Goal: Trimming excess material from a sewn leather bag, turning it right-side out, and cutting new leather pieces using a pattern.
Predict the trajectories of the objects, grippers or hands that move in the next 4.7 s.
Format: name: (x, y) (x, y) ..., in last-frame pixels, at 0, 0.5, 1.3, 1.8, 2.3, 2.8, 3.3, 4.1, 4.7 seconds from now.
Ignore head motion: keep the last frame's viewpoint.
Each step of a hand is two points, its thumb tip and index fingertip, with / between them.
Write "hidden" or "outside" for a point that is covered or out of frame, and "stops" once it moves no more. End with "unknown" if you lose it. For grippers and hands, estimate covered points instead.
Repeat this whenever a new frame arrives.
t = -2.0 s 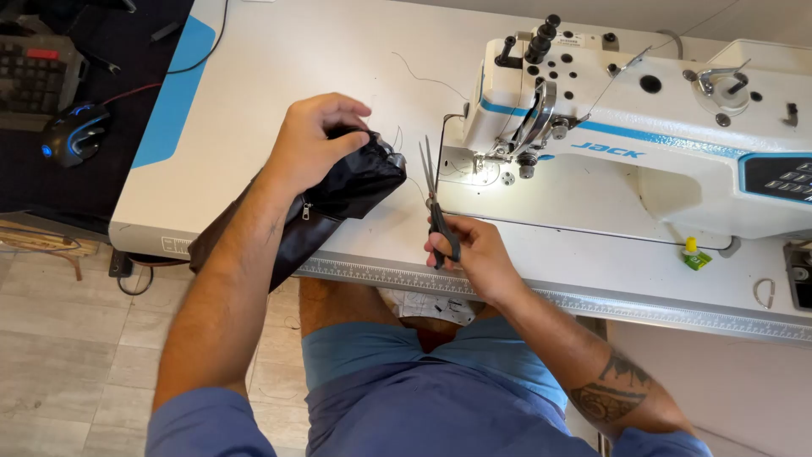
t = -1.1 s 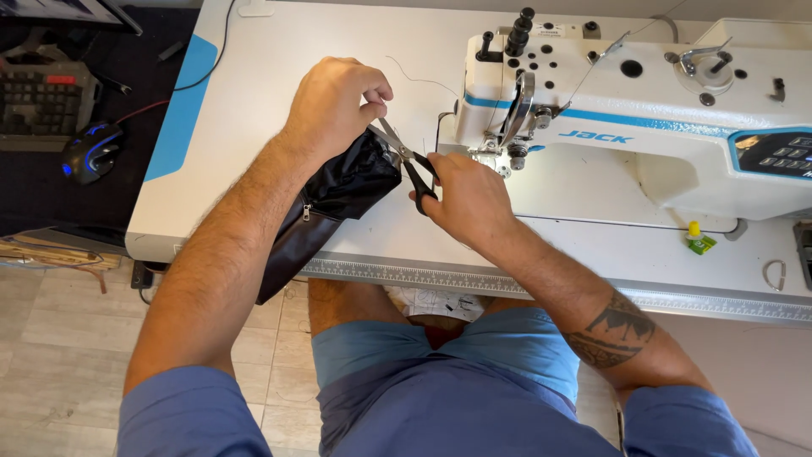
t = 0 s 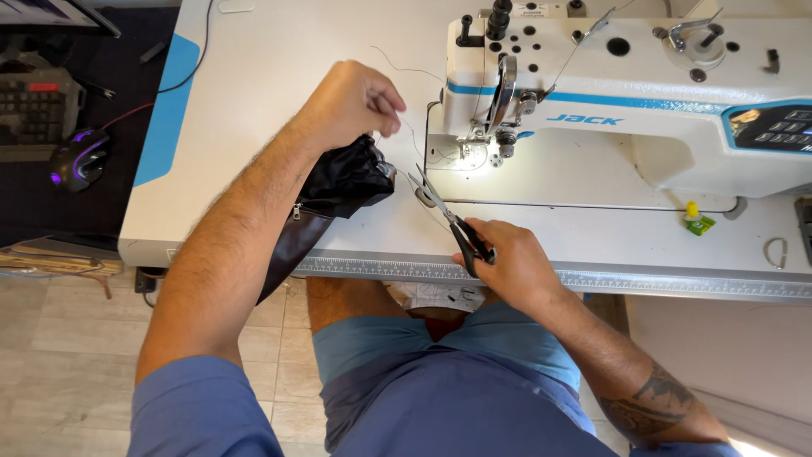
brown leather zip pouch with black lining: (308, 213) (308, 213) (308, 213) (311, 213) (307, 218) (305, 232) stops
black-handled scissors: (452, 220) (423, 183) (464, 210) (455, 229) (435, 222) (427, 210) stops
left hand: (400, 132)/(402, 116) (401, 110)/(399, 100) (387, 340)/(412, 334) (374, 184)/(369, 170) (364, 161)/(354, 159) (380, 166)/(379, 162) (380, 166)/(376, 162) (379, 170)/(379, 167) (380, 172)/(380, 167)
right hand: (453, 258)/(462, 233) (427, 221)/(444, 208) (463, 250)/(476, 219) (455, 273)/(464, 240) (439, 266)/(440, 236) (438, 249)/(437, 231) stops

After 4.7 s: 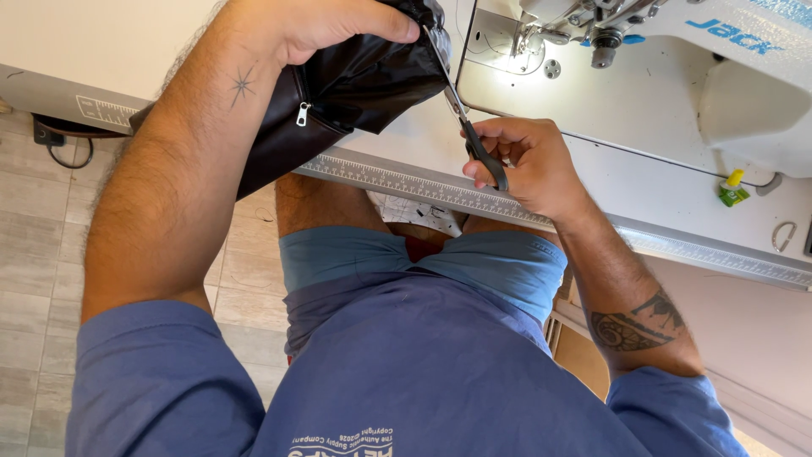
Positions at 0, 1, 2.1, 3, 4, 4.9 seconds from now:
black-handled scissors: (462, 117) (458, 112) (449, 102) (444, 99) stops
right hand: (463, 172)/(462, 139) (456, 166)/(458, 136) (439, 154)/(446, 123) (426, 145)/(440, 135) (426, 146)/(437, 114) (427, 140)/(433, 111)

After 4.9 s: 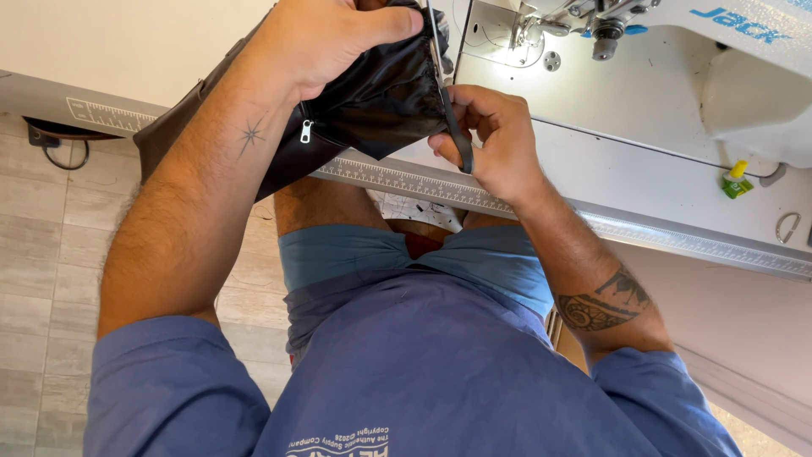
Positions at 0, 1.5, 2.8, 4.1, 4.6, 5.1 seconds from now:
brown leather zip pouch with black lining: (326, 114) (191, 14) (232, 2) (359, 109) (456, 144) (452, 95)
black-handled scissors: (443, 91) (532, 147) (639, 110) (678, 112) stops
left hand: (415, 19)/(399, 24) (452, 25)/outside outside (323, 44)/(299, 54) (425, 76)/(466, 70) (569, 262)/(570, 238)
right hand: (428, 138)/(434, 108) (489, 191)/(502, 157) (668, 161)/(664, 151) (527, 310)/(541, 242) (456, 180)/(441, 173) (435, 172)/(427, 172)

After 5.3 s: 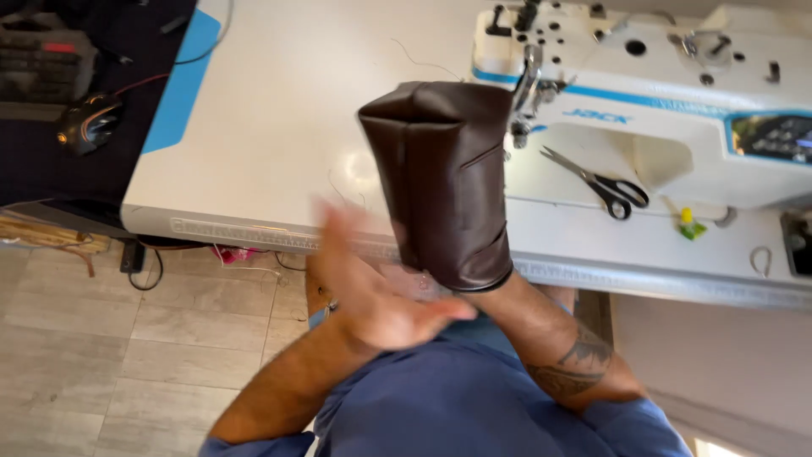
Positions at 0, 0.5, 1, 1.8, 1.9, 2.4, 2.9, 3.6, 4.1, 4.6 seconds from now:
brown leather zip pouch with black lining: (444, 180) (421, 201) (418, 225) (329, 219) (339, 217) (393, 216) (366, 236) (389, 254) (390, 204) (371, 212)
left hand: (468, 303)/(381, 231) (416, 232)/(369, 189) (362, 186)/(354, 162) (287, 226)/(308, 196) (298, 236)/(295, 205) (412, 249)/(377, 181) (373, 259)/(350, 159) (410, 280)/(413, 184) (395, 186)/(367, 120) (421, 229)/(420, 198)
right hand: (422, 231)/(417, 230) (466, 253)/(460, 250) (380, 246)/(372, 239) (421, 270)/(396, 257) (439, 238)/(410, 226) (400, 228)/(418, 246) (427, 250)/(415, 212) (445, 248)/(434, 253) (426, 227)/(430, 214) (437, 230)/(424, 231)

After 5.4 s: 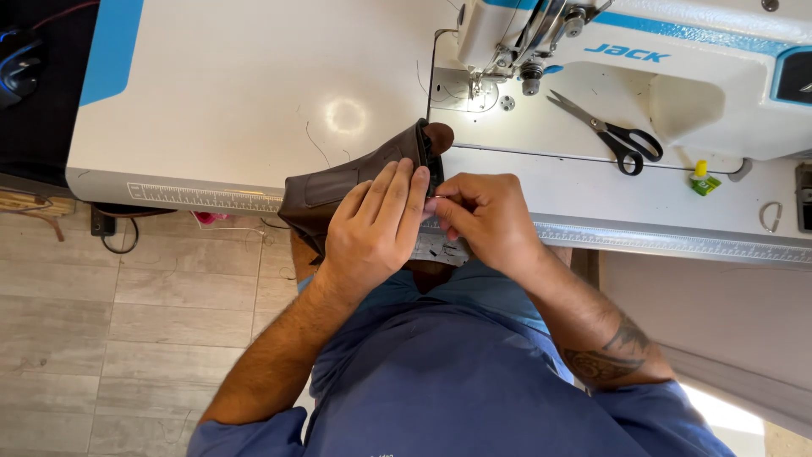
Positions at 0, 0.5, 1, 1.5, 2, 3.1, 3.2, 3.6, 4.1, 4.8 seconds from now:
brown leather zip pouch with black lining: (355, 184) (350, 203) (403, 208) (370, 188) (390, 148) (330, 46) (335, 45) (328, 44) (324, 48) (302, 59)
left hand: (428, 203)/(425, 173) (424, 209)/(406, 182) (413, 230)/(385, 220) (421, 250)/(404, 237) (383, 219)/(318, 116) (348, 124)/(286, 33) (349, 133)/(283, 71) (415, 294)/(414, 268) (317, 265)/(313, 255) (315, 109)/(260, 43)
right hand: (426, 205)/(429, 208) (429, 193)/(430, 202) (443, 146)/(445, 153) (419, 174)/(426, 157) (392, 114)/(385, 94) (363, 113)/(369, 47) (362, 116)/(368, 45) (364, 119)/(367, 37) (357, 119)/(363, 32) (349, 77)/(367, 4)

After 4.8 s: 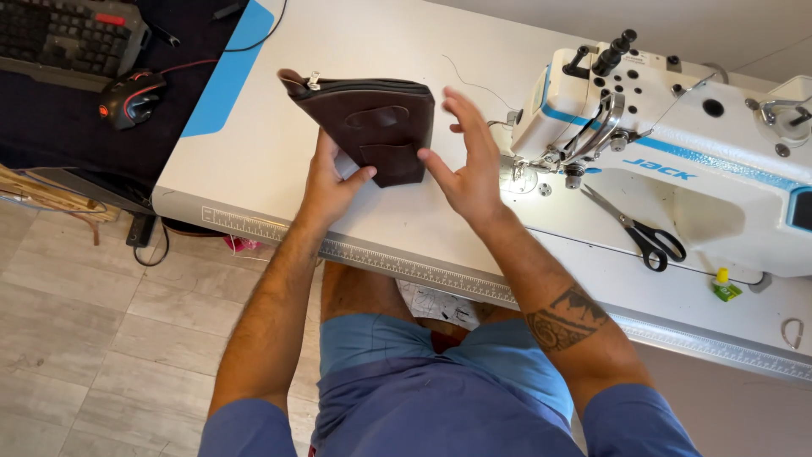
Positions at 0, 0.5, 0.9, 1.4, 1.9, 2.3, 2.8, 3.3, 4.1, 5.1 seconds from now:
brown leather zip pouch with black lining: (374, 127) (392, 132) (388, 139) (393, 147) (385, 140) (378, 149) stops
left hand: (375, 168)/(344, 111) (386, 162)/(362, 117) (400, 194)/(386, 130) (409, 202)/(375, 117) (385, 198)/(341, 113) (380, 206)/(359, 135) (383, 207)/(358, 137) (385, 205)/(358, 134) (352, 127)/(335, 124) (388, 204)/(363, 147)
right hand: (418, 150)/(445, 99) (422, 148)/(424, 112) (421, 150)/(419, 119) (411, 147)/(419, 139) (405, 142)/(413, 138) (402, 133)/(398, 101) (408, 201)/(414, 120) (405, 199)/(413, 130) (422, 123)/(426, 115) (405, 141)/(419, 92)

